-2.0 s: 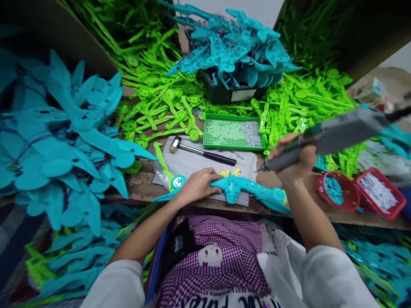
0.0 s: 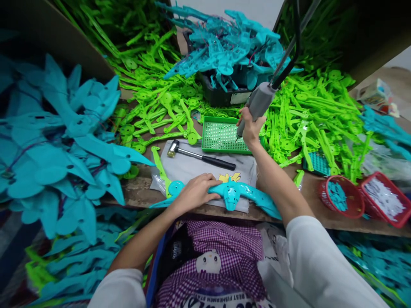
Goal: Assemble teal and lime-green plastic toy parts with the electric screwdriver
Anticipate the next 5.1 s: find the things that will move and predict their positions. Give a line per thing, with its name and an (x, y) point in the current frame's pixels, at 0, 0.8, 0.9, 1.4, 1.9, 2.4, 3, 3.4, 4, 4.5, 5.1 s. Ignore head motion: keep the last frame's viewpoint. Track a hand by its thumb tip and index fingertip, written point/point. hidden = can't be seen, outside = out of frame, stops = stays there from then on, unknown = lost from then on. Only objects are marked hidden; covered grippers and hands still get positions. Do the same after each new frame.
grey electric screwdriver: (257, 104) (259, 104) (263, 103) (376, 194) (380, 203) (291, 179) (225, 161) (198, 161) (178, 168) (179, 170) (256, 112)
left hand: (220, 197)/(224, 183) (220, 197)/(223, 182) (220, 197)/(223, 182) (220, 195)/(223, 181) (223, 197)/(227, 179) (161, 194)/(157, 184) (177, 194)/(170, 192) (183, 193)/(180, 186) (183, 190)/(179, 186) (184, 191)/(181, 184) (173, 210)/(168, 205)
right hand: (245, 108)/(241, 114) (246, 108)/(242, 112) (251, 105)/(245, 109) (347, 201)/(319, 186) (351, 208)/(323, 190) (259, 197)/(240, 179) (201, 175)/(194, 166) (173, 178)/(174, 170) (153, 192)/(159, 183) (155, 193)/(165, 179) (238, 117)/(237, 122)

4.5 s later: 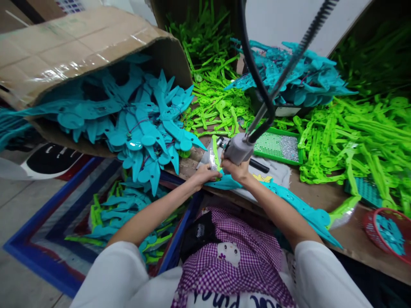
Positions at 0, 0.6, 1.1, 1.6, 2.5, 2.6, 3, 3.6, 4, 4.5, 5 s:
grey electric screwdriver: (238, 151) (308, 118) (292, 115) (291, 113) (303, 132) (279, 150) (238, 160) (225, 163) (259, 145) (304, 110) (289, 113)
left hand: (224, 176)/(221, 171) (212, 188)/(208, 184) (211, 189)/(210, 186) (207, 186)/(205, 186) (207, 184)/(208, 182) (208, 184)/(208, 182) (209, 184)/(209, 182) (209, 184)/(209, 182) (206, 183)/(206, 179) (203, 181)/(202, 183) (207, 184)/(203, 183)
right hand: (221, 161)/(223, 156) (291, 121)/(286, 125) (279, 114)/(274, 120) (279, 114)/(273, 119) (285, 138)/(266, 138) (264, 158)/(246, 154) (218, 171)/(209, 165) (204, 177)/(206, 174) (243, 151)/(234, 150) (287, 114)/(282, 119) (277, 113)/(272, 118)

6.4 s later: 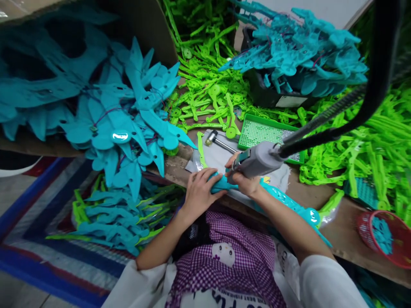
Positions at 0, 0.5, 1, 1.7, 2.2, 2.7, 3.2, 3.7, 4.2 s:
grey electric screwdriver: (258, 161) (296, 137) (292, 100) (303, 100) (310, 160) (326, 166) (340, 173) (354, 153) (340, 156)
teal toy bow with lime-green tips: (262, 188) (259, 195) (262, 192) (262, 193) (260, 195) (260, 195) (260, 190) (255, 187) (254, 186)
left hand: (224, 190)/(222, 176) (225, 190)/(223, 176) (233, 186)/(233, 176) (234, 188)/(234, 176) (234, 188)/(235, 177) (234, 188)/(234, 177) (233, 184)/(232, 174) (228, 180)/(227, 170) (228, 179)/(227, 170)
right hand: (229, 175)/(228, 170) (270, 146)/(254, 143) (276, 103)/(269, 108) (289, 98)/(278, 106) (286, 170)/(265, 162) unknown

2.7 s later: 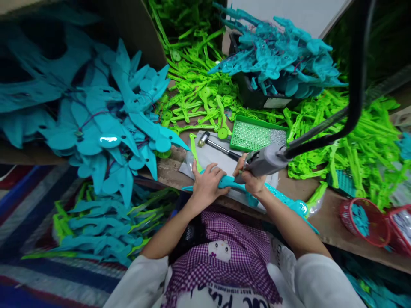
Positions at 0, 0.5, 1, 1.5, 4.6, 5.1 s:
grey electric screwdriver: (303, 160) (311, 164) (302, 145) (294, 147) (369, 163) (317, 135)
teal toy bow with lime-green tips: (253, 192) (252, 187) (248, 185) (247, 184) (257, 183) (257, 183)
left hand: (228, 187)/(228, 176) (226, 183)/(225, 174) (222, 179)/(220, 170) (222, 179)/(220, 170) unknown

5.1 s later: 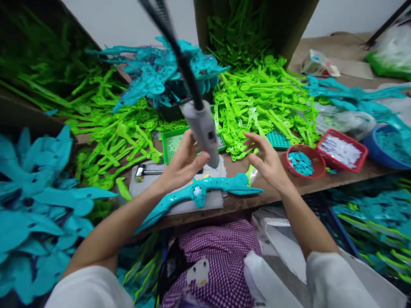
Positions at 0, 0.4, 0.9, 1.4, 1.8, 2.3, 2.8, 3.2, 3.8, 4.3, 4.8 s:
grey electric screwdriver: (202, 131) (168, 119) (156, 97) (156, 97) (156, 97) (156, 97) (156, 97) (156, 97) (156, 97) (156, 97) (178, 107)
teal toy bow with lime-green tips: (199, 190) (196, 190) (195, 192) (195, 195) (191, 195) (191, 196) (192, 200) (192, 200) (194, 196) (200, 199) (205, 200)
left hand: (208, 156)/(211, 128) (192, 146)/(174, 125) (245, 179)/(238, 179) (251, 184)/(245, 185) (242, 211)/(248, 184) (242, 210)/(248, 184) (251, 190)/(244, 193) (249, 190)/(244, 193) (241, 190)/(239, 181) (216, 200)/(216, 186) (215, 201)/(215, 186)
right hand: (249, 156)/(243, 143) (258, 166)/(260, 163) (255, 167)/(257, 168) (256, 168)/(257, 169) (255, 172)/(256, 174) (252, 177)/(257, 176) (254, 179)/(257, 176) (261, 204)/(260, 217) (257, 202)/(264, 215) (213, 143)/(216, 133) (157, 113)/(166, 110)

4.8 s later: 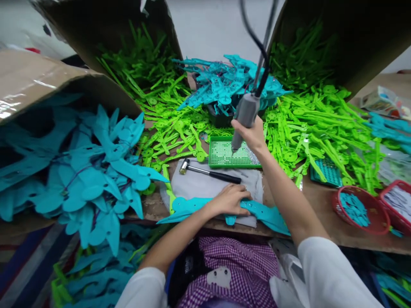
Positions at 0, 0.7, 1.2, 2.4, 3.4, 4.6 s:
grey electric screwdriver: (245, 118) (258, 128) (305, 123) (337, 201) (265, 125) (371, 243)
right hand: (232, 121)/(235, 118) (250, 128)/(245, 133) (304, 129)/(274, 133) (334, 218)/(300, 202) (258, 126)/(250, 132) (358, 260)/(312, 222)

